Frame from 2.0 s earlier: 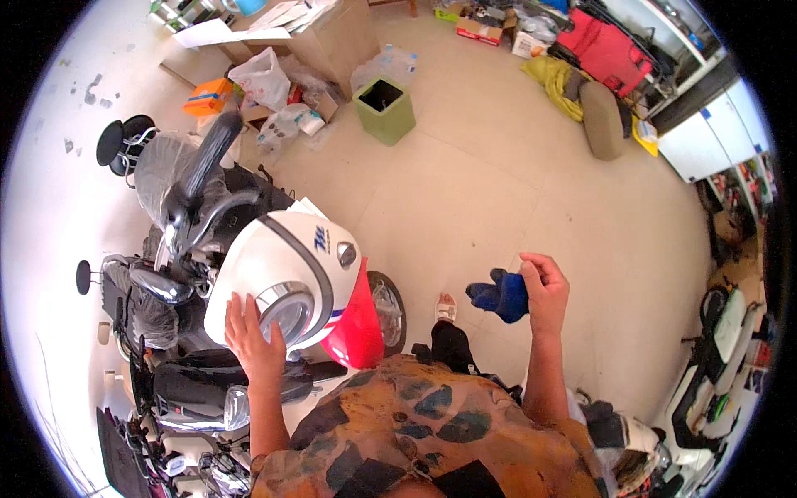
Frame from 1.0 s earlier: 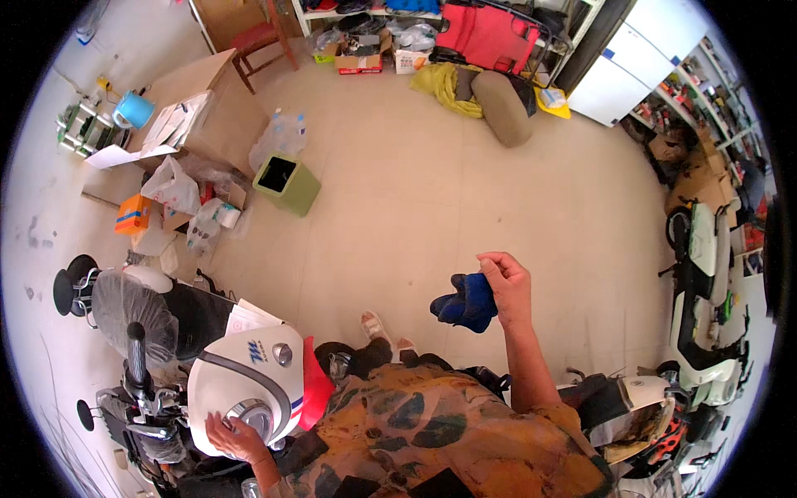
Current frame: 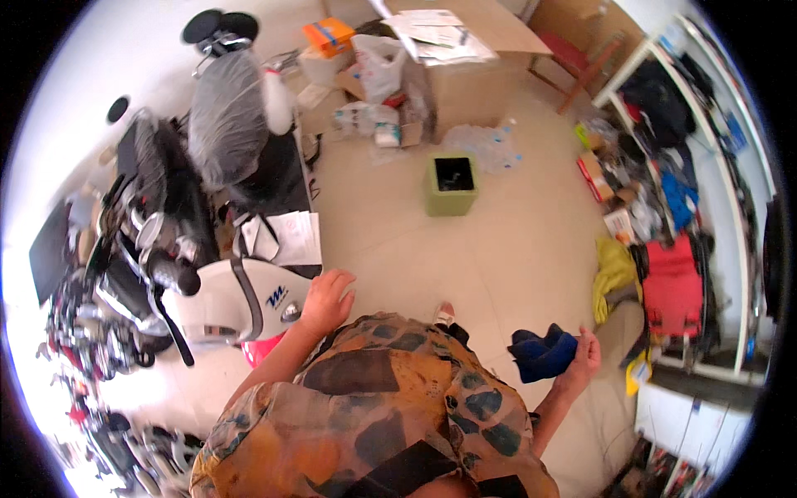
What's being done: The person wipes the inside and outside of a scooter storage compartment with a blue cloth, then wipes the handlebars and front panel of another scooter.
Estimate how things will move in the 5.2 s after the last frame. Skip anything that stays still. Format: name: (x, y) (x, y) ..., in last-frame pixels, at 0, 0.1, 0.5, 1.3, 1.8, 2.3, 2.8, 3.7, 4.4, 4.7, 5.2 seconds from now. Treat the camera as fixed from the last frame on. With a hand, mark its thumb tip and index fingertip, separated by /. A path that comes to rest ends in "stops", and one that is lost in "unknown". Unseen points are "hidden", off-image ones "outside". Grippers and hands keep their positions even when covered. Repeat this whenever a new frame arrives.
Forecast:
blue cloth: (543, 354) (561, 322) (537, 248) (429, 135) (383, 98) (372, 79) (382, 115) (307, 199) (246, 264) (263, 264) (263, 222)
left hand: (350, 296)/(352, 282) (362, 301)/(362, 287) (376, 328)/(372, 312) (337, 291)/(326, 282) (392, 270)/(379, 266) (396, 274)/(386, 272) (397, 277)/(388, 275) (382, 313)/(374, 312) (416, 264)/(409, 272) (409, 267)/(403, 275) (408, 269)/(400, 274)
right hand: (586, 331)/(580, 328) (600, 298)/(593, 297) (563, 209)/(557, 211) (424, 97)/(421, 104) (379, 74)/(380, 75) (376, 49)/(373, 56) (382, 83)/(371, 98) (288, 187)/(293, 193) (248, 267)/(245, 265) (274, 264)/(269, 263) (248, 218)/(253, 226)

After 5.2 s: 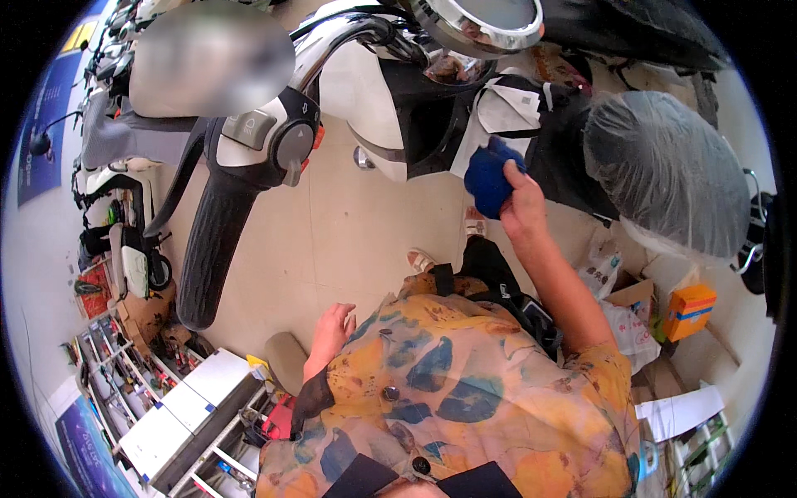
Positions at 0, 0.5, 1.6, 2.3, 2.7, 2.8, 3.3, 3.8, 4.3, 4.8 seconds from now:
blue cloth: (491, 178) (477, 174) (454, 207) (456, 187) hidden hidden hidden hidden hidden hidden
left hand: (353, 318)/(353, 307) (415, 250)/(407, 209) (435, 225)/(438, 197) (417, 228)/(414, 195) (358, 256)/(363, 250) (338, 274)/(344, 270) (324, 280)/(332, 276) (312, 268)/(320, 265) (309, 274)/(316, 271) (310, 281)/(315, 277)
right hand: (505, 161)/(497, 157) (503, 176)/(483, 154) (494, 200)/(497, 173) (454, 191)/(472, 165) (425, 133)/(420, 120) (412, 140)/(412, 126) (398, 139)/(397, 121) (423, 133)/(419, 124) (404, 131)/(401, 119) (402, 145)/(403, 130)

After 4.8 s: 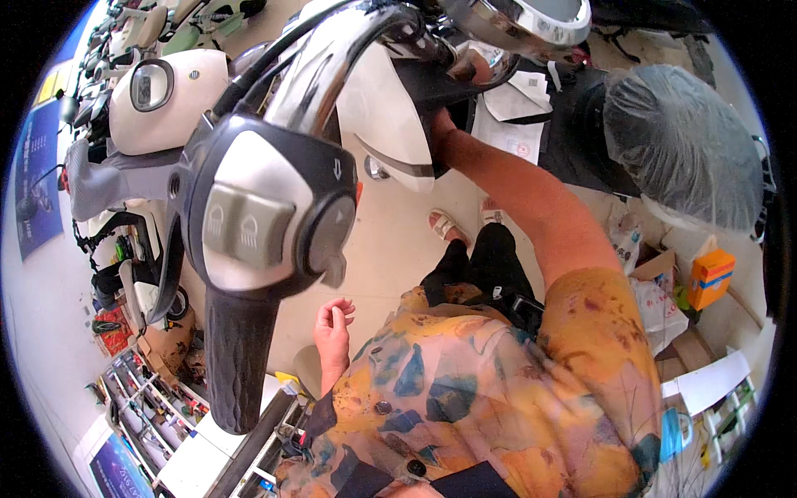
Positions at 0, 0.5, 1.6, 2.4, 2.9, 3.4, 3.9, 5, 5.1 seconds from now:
blue cloth: hidden hidden (543, 172) (472, 144) (508, 175) (528, 176) (545, 169) (434, 280) (409, 289)
left hand: (338, 306)/(342, 300) (332, 300)/(339, 294) (422, 335)/(423, 326) (447, 346)/(444, 340) (432, 337)/(431, 330) (410, 339)/(415, 334) (416, 337)/(420, 330) (421, 290)/(412, 268) (399, 298)/(390, 274)
right hand: (414, 145)/(412, 129) (441, 144)/(434, 132) (560, 163)/(537, 147) (490, 136)/(462, 117) (508, 143)/(488, 142) (537, 133)/(507, 132) (561, 117)/(540, 122) (466, 289)/(422, 234) (430, 307)/(399, 246)

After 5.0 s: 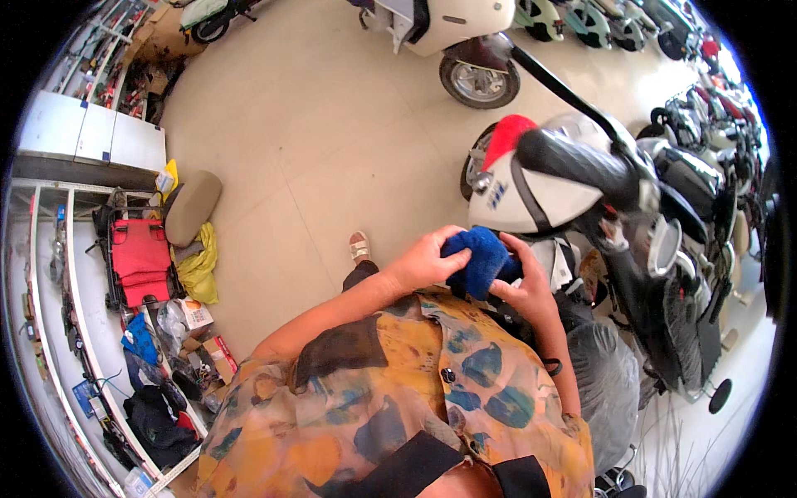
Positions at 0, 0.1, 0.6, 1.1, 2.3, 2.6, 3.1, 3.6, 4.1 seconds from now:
blue cloth: (478, 260) (453, 242) (327, 176) (336, 106) (370, 78) (392, 90) (399, 88) (387, 75) (389, 68)
left hand: (470, 255)/(472, 241) (448, 241)/(453, 225) (329, 182)/(339, 171) (320, 126)/(330, 123) (296, 129)/(293, 135) (337, 104)/(336, 105) (338, 87)/(339, 86) (344, 82)/(344, 84) (333, 119)/(338, 114)
right hand: (490, 285)/(505, 237) (469, 267)/(483, 224) (358, 196)/(374, 179) (355, 118)/(359, 113) (381, 89)/(385, 94) (400, 97)/(403, 103) (406, 93)/(413, 93) (394, 81)/(398, 80) (394, 95)/(398, 99)

